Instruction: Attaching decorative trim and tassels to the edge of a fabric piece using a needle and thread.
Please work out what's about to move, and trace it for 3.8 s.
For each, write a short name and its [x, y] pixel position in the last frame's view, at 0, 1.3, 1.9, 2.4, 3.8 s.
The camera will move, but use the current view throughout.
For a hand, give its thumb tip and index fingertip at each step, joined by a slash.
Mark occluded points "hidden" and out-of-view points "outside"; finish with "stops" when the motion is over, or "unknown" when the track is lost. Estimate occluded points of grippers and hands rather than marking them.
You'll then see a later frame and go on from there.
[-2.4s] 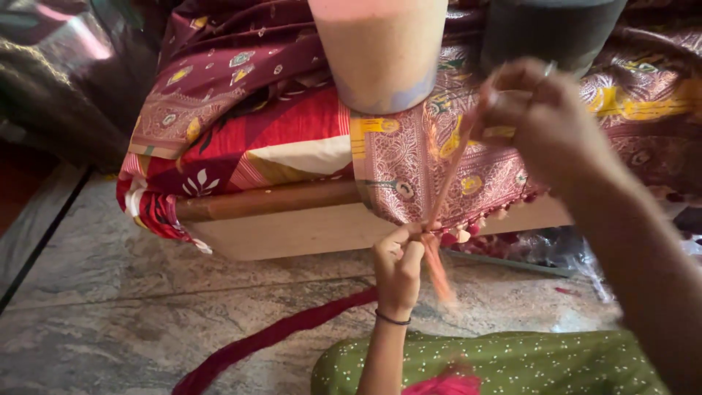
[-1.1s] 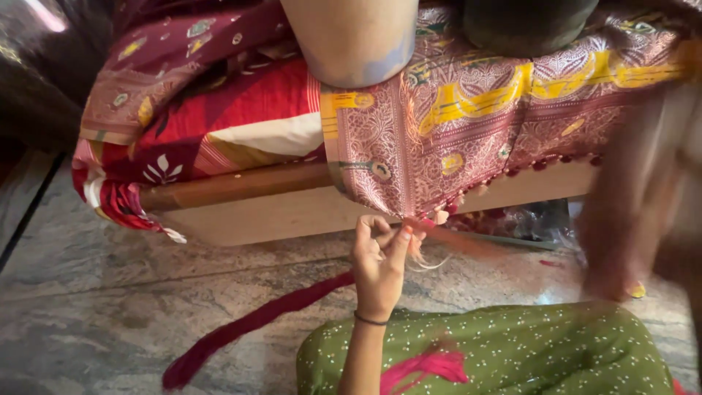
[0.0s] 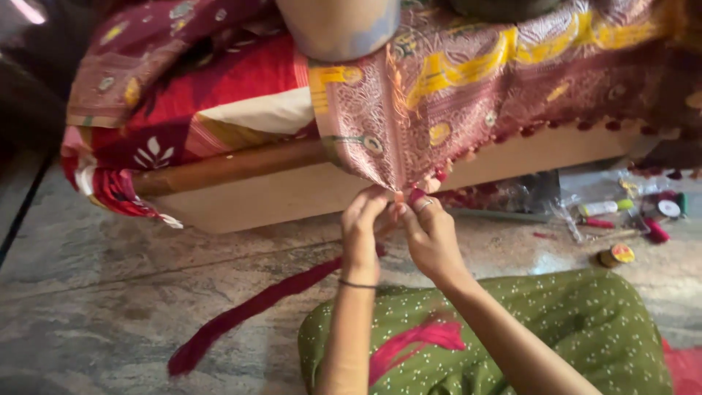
peach thread bundle: [398, 202] [411, 234] [408, 234] [397, 225] [402, 231]
dark comb: hidden [633, 270] [445, 196] [415, 195] [463, 327]
maroon and gold saree with tassels: [461, 110] [450, 119] [466, 106] [463, 111] [462, 113]
left hand: [381, 200]/[389, 194] [383, 194]/[393, 207] [389, 188]/[400, 196] [393, 188]/[401, 199] [401, 220]/[412, 223]
right hand: [402, 206]/[400, 202] [646, 308]/[648, 299] [470, 228]/[434, 206] [478, 212]/[443, 203] [448, 272]/[439, 241]

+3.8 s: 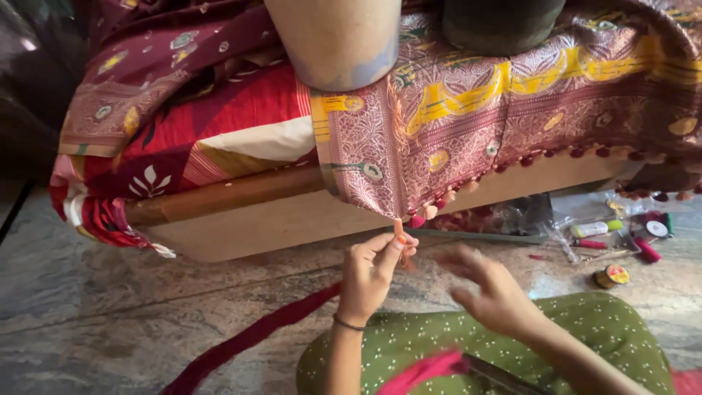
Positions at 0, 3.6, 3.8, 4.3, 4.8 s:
peach thread bundle: [404, 250] [387, 250] [392, 257] [392, 267] [397, 233]
left hand: [402, 239]/[413, 242] [386, 213]/[384, 213] [391, 224]/[400, 242] [395, 226]/[404, 238] [398, 233]/[402, 237]
right hand: [450, 291]/[440, 259] [542, 387]/[531, 376] [412, 230]/[411, 226] [409, 223]/[406, 219] [394, 201]/[385, 194]

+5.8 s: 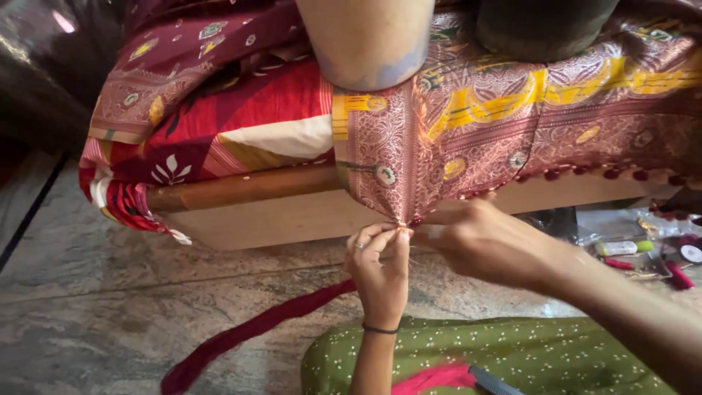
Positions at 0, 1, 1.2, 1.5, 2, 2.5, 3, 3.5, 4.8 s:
peach thread bundle: [404, 233] [405, 238] [406, 239] [406, 241] [414, 256] [423, 272] [419, 248] [425, 272] [416, 263]
maroon and gold saree with tassels: [483, 140] [488, 140] [489, 138] [487, 140] [491, 142] [495, 149] [498, 143] [498, 144] [493, 138]
left hand: [405, 235]/[408, 232] [410, 235]/[408, 231] [406, 231]/[401, 227] [406, 238]/[408, 235] [412, 232]/[405, 234] [420, 240]/[418, 249] [427, 244]/[429, 248] [410, 233]/[409, 230] [403, 225]/[398, 229]
right hand: [429, 247]/[406, 240] [418, 241]/[405, 229] [396, 213]/[392, 208] [428, 237]/[418, 228] [429, 258]/[422, 246] [432, 230]/[436, 228] [433, 229]/[428, 235] [440, 243]/[433, 243] [429, 242]/[430, 240]

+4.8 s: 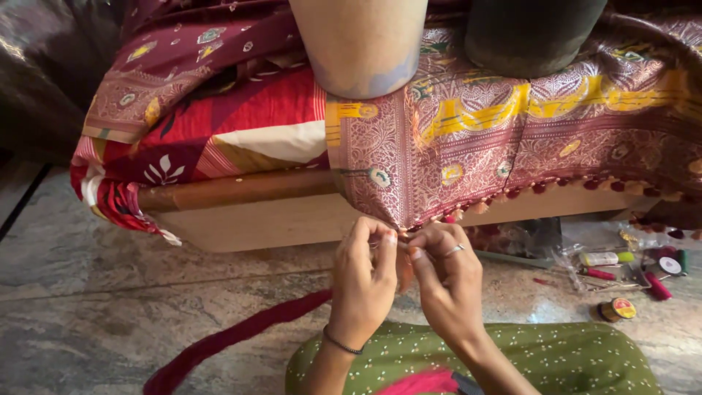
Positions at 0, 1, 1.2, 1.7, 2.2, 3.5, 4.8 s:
peach thread bundle: [405, 267] [406, 258] [407, 256] [404, 268] [411, 259] [392, 241] [401, 257]
maroon and gold saree with tassels: [477, 146] [474, 151] [477, 150] [475, 152] [472, 153] [460, 141] [473, 153]
left hand: [392, 230]/[387, 233] [399, 231]/[393, 225] [393, 232]/[395, 234] [387, 228]/[386, 232] [400, 218]/[407, 243] [383, 217]/[377, 210] [380, 238]/[383, 239]
right hand: [418, 246]/[418, 244] [412, 226]/[410, 218] [415, 239]/[418, 232] [425, 234]/[425, 231] [421, 216]/[416, 217] outside/[662, 388] [504, 362]/[511, 371]

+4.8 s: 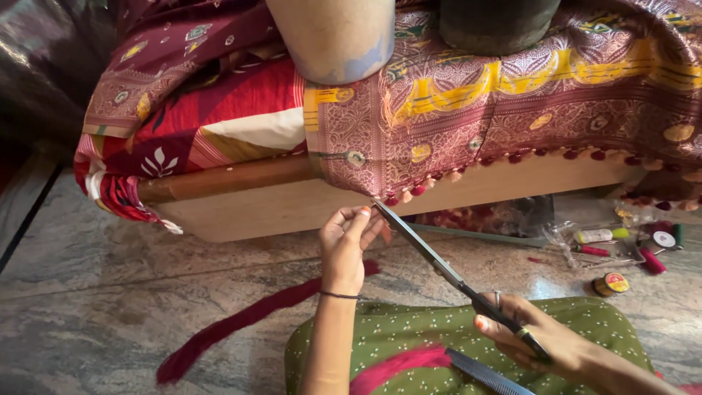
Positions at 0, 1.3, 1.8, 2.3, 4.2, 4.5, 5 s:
peach thread bundle: [383, 228] [380, 264] [382, 260] [380, 252] [552, 322] stops
black-handled scissors: [461, 283] [483, 233] [478, 231] [483, 232] hidden hidden hidden
left hand: [362, 211]/[365, 212] [374, 230]/[383, 247] [375, 229]/[388, 235] [376, 222]/[384, 224] [388, 223]/[394, 221] [357, 205]/[366, 197] [376, 207]/[381, 209]
right hand: [480, 322]/[489, 332] [503, 284]/[512, 240] [496, 279]/[492, 231] [504, 277]/[529, 254] unknown

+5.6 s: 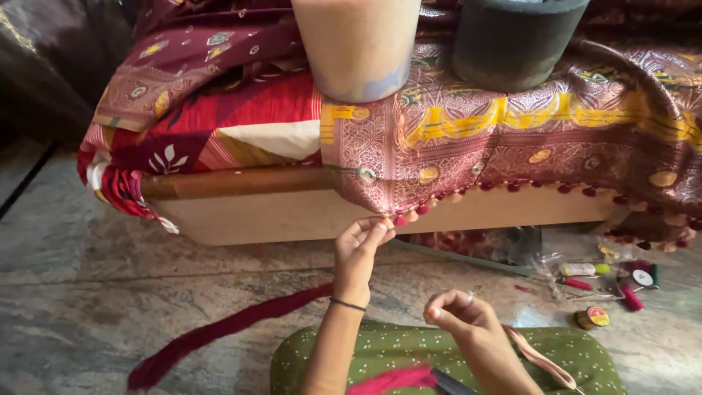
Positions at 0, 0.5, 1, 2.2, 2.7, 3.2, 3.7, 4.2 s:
bright pink thread bundle: [393, 380] [393, 380] [393, 380] hidden [402, 284] [384, 271] [387, 261] [377, 261]
maroon and gold saree with tassels: [455, 150] [454, 147] [453, 153] [477, 142] [466, 144] stops
left hand: [382, 224]/[386, 223] [385, 225]/[384, 226] [384, 221]/[386, 217] [376, 208]/[378, 203] [371, 213]/[369, 203] [371, 214]/[374, 207] [368, 212]/[369, 206] [367, 212]/[368, 205]
right hand: [432, 312]/[431, 314] [428, 272]/[427, 268] [426, 260]/[433, 249] unknown

